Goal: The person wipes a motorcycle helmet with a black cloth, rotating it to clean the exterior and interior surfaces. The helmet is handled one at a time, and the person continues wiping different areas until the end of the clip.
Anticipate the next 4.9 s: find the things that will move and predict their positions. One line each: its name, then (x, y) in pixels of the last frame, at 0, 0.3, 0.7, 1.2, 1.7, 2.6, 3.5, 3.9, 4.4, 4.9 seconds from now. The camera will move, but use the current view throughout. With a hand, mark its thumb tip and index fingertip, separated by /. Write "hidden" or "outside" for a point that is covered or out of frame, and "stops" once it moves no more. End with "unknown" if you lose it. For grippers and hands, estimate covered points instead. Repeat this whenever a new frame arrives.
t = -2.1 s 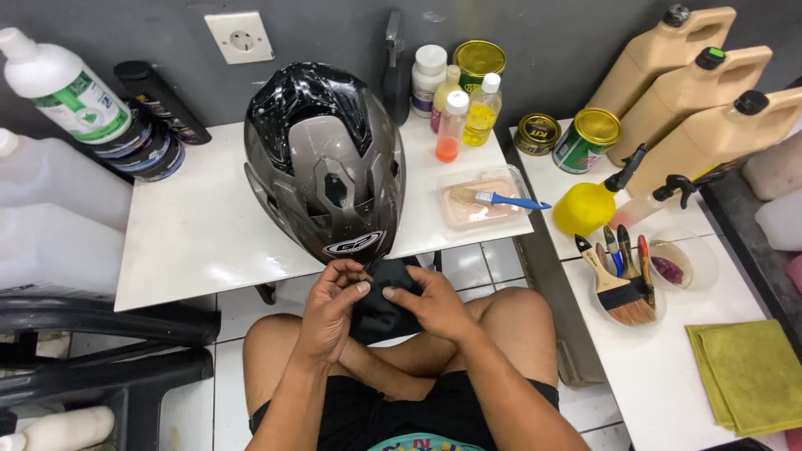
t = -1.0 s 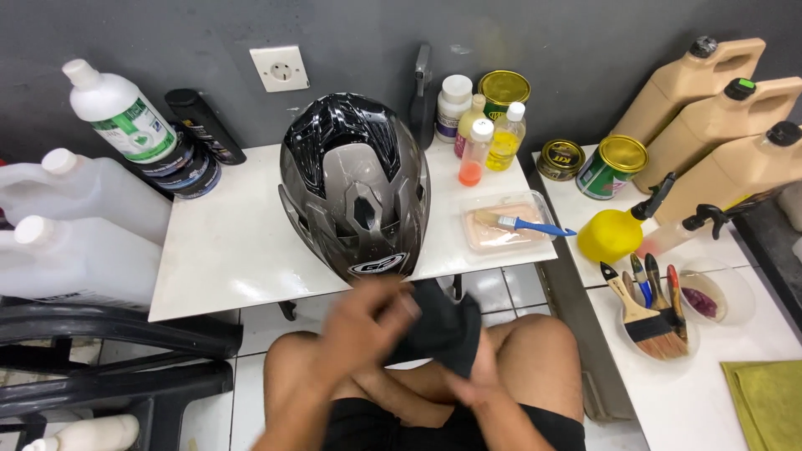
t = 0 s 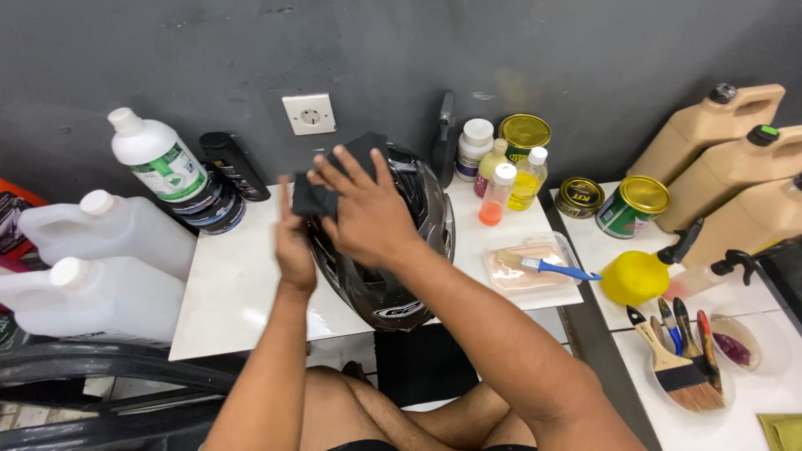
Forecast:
black wiping cloth: (336, 178) (325, 241) (355, 340) (387, 220) (385, 270) (399, 293) (437, 284) (421, 263) stops
left hand: (293, 209)/(292, 175) (258, 164)/(275, 151) (360, 159)/(355, 138) (361, 164)/(361, 142) stops
right hand: (326, 221)/(308, 178) (319, 294)/(318, 265) (366, 337)/(352, 331) (365, 230)/(372, 186) (364, 311)/(357, 271) (381, 335)/(375, 295) (421, 295)/(440, 258) (404, 291)/(404, 261) stops

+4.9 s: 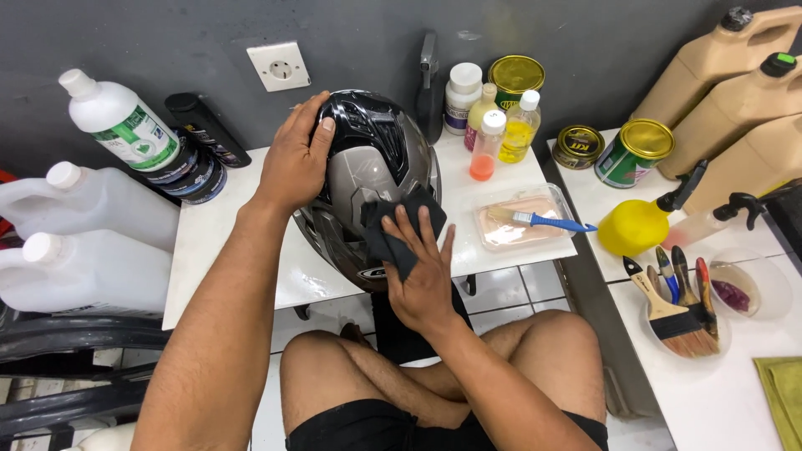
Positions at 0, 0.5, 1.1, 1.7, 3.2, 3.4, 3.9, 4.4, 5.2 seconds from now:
black wiping cloth: (401, 228) (399, 240) (419, 173) (432, 139) (432, 226) (435, 203) (385, 271) (433, 134) (425, 247)
left hand: (327, 117)/(328, 94) (326, 117)/(326, 94) (325, 119)/(324, 95) (327, 123)/(329, 97) (321, 122)/(326, 96) (318, 125)/(323, 98) (324, 123)/(328, 96) (321, 124)/(323, 97) (332, 96)/(326, 103)
right hand: (386, 254)/(384, 219) (376, 264)/(390, 226) (409, 191)/(429, 158) (423, 140)/(430, 150) (427, 221)/(422, 199) (456, 200)/(450, 178) (375, 295)/(372, 266) (429, 137)/(432, 155) (430, 241)/(430, 230)

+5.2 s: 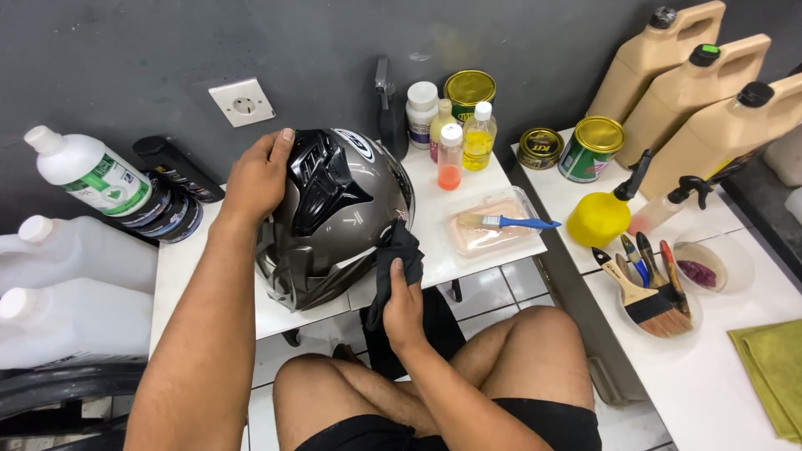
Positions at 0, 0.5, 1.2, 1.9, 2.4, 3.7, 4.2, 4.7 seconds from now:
gray and black motorcycle helmet: (336, 215) (329, 212) (333, 212) (329, 214) (338, 214) (319, 239) stops
black wiping cloth: (396, 261) (361, 225) (359, 130) (360, 131) (380, 247) (390, 258) (338, 197) (371, 190)
left hand: (289, 127)/(286, 133) (320, 137)/(292, 130) (291, 135)/(287, 126) (334, 163)/(277, 133) (336, 160)/(280, 134) (304, 194)/(293, 157) (303, 180)/(294, 161) (321, 192)/(296, 159)
right hand: (399, 255)/(401, 243) (343, 244)/(348, 200) (346, 122)/(352, 128) (358, 123)/(376, 139) (370, 254)/(385, 219) (389, 283)/(389, 250) (334, 225)/(325, 201) (371, 201)/(365, 180)

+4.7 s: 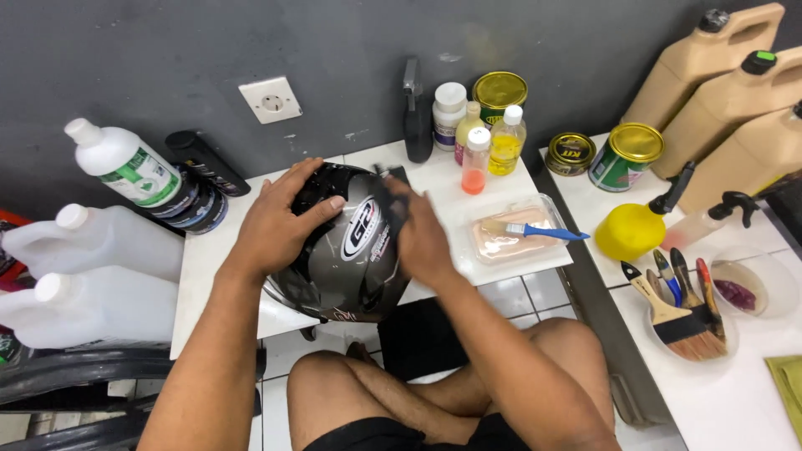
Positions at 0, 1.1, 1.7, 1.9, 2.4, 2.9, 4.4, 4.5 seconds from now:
gray and black motorcycle helmet: (338, 243) (341, 240) (353, 251) (353, 249) (350, 249) (356, 245) (347, 251) (343, 247)
black wiping cloth: (393, 194) (413, 229) (432, 298) (415, 300) (399, 243) (398, 219) (422, 295) (406, 321)
left hand: (345, 196)/(320, 160) (346, 190)/(320, 158) (346, 217)/(327, 174) (335, 207)/(319, 178) (336, 203)/(325, 180) (338, 200)/(326, 178) (315, 175)/(298, 156) (289, 167)/(284, 171)
right hand: (394, 205)/(388, 183) (413, 226)/(419, 194) (423, 263)/(420, 248) (419, 266)/(413, 246) (404, 227)/(404, 212) (393, 199)/(388, 175) (414, 254)/(410, 253) (423, 271)/(408, 272)

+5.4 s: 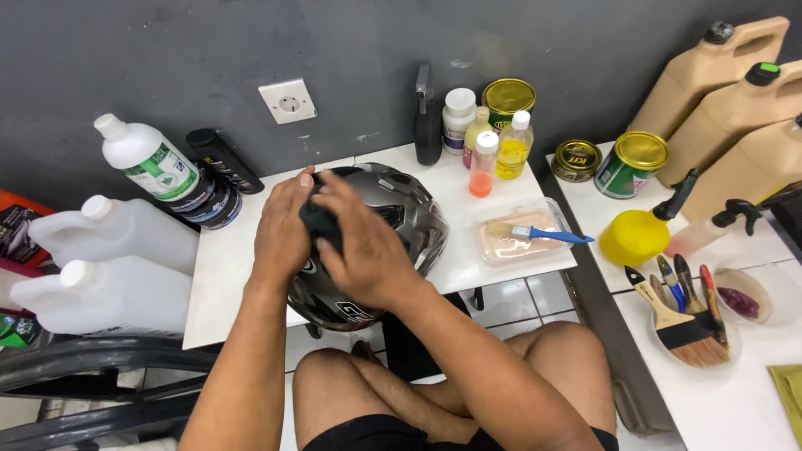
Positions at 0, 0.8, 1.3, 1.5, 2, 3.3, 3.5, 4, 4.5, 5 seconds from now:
gray and black motorcycle helmet: (363, 246) (368, 244) (371, 242) (370, 243) (346, 246) (364, 229) (352, 229) (355, 233) (362, 226) (363, 220)
black wiping cloth: (321, 219) (435, 236) (427, 208) (441, 198) (436, 251) (340, 231) (402, 158) (341, 149) (378, 197) (424, 175)
left hand: (304, 175)/(314, 168) (316, 176)/(312, 182) (359, 198)/(316, 176) (351, 193)/(314, 174) (281, 205)/(262, 188) (270, 241)/(269, 216) (272, 242)/(270, 216) stops
right hand: (319, 242)/(315, 197) (435, 244)/(444, 228) (426, 219)/(431, 203) (443, 203)/(438, 194) (437, 211)/(434, 224) (360, 284)/(303, 241) (385, 168)/(394, 150) (340, 156)/(345, 155) (388, 213)/(367, 187) (407, 190)/(410, 163)

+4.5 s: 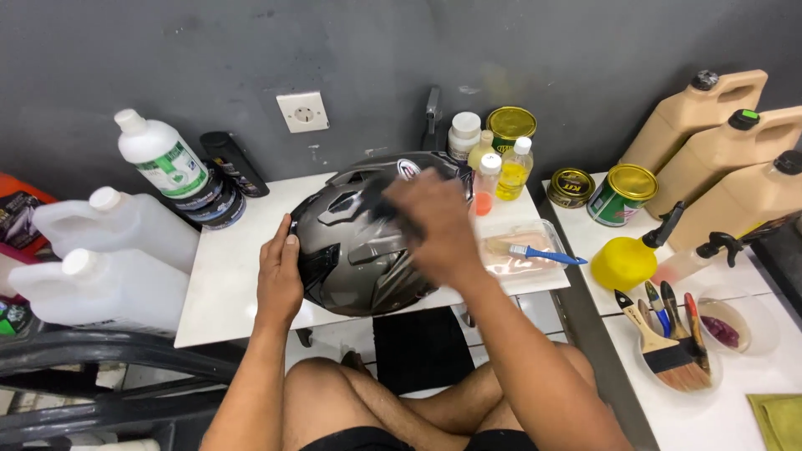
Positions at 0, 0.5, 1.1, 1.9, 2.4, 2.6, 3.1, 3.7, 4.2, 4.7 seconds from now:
gray and black motorcycle helmet: (373, 233) (374, 227) (375, 220) (376, 229) (373, 242) (365, 239) (361, 238) stops
black wiping cloth: (395, 204) (437, 188) (438, 189) (453, 276) (492, 251) (405, 219) (417, 231) (431, 217) (367, 286) (361, 203)
left hand: (291, 239)/(287, 217) (292, 239)/(285, 217) (298, 240)/(290, 219) (292, 221)/(283, 203) (325, 212)/(316, 189) (326, 211)/(318, 187) (321, 215)/(315, 185) (297, 216)/(309, 179) (338, 199)/(336, 182) (315, 196)/(329, 178)
right hand: (402, 221)/(385, 195) (420, 200)/(424, 176) (417, 201)/(423, 173) (449, 251)/(449, 249) (480, 275)/(481, 256) (405, 268)/(385, 231) (431, 269)/(408, 226) (416, 218)/(427, 198) (394, 318)/(341, 278) (382, 223)/(353, 186)

